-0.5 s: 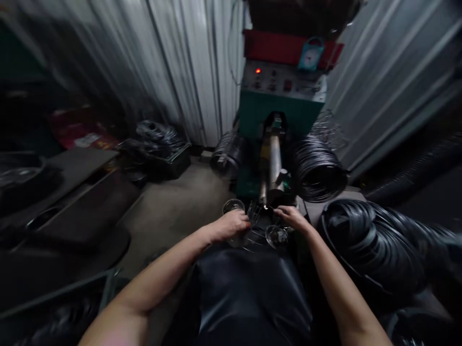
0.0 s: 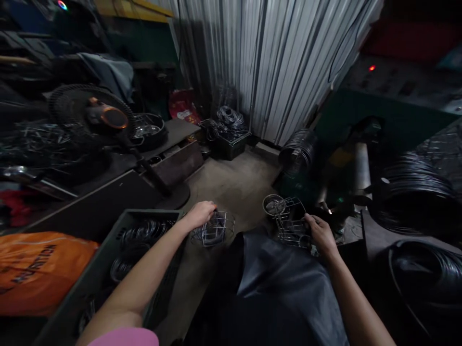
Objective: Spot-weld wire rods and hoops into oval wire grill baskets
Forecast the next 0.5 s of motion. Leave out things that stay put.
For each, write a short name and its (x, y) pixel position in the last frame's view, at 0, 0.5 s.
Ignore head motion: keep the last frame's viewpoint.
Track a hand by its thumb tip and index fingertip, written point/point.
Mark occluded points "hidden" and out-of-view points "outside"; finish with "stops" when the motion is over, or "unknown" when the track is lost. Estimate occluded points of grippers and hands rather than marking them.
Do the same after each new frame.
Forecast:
bent wire grid frame: (292, 221) (297, 232)
left hand: (212, 212)/(214, 213) (208, 240)/(212, 243)
right hand: (305, 213)/(303, 221) (314, 230)/(311, 237)

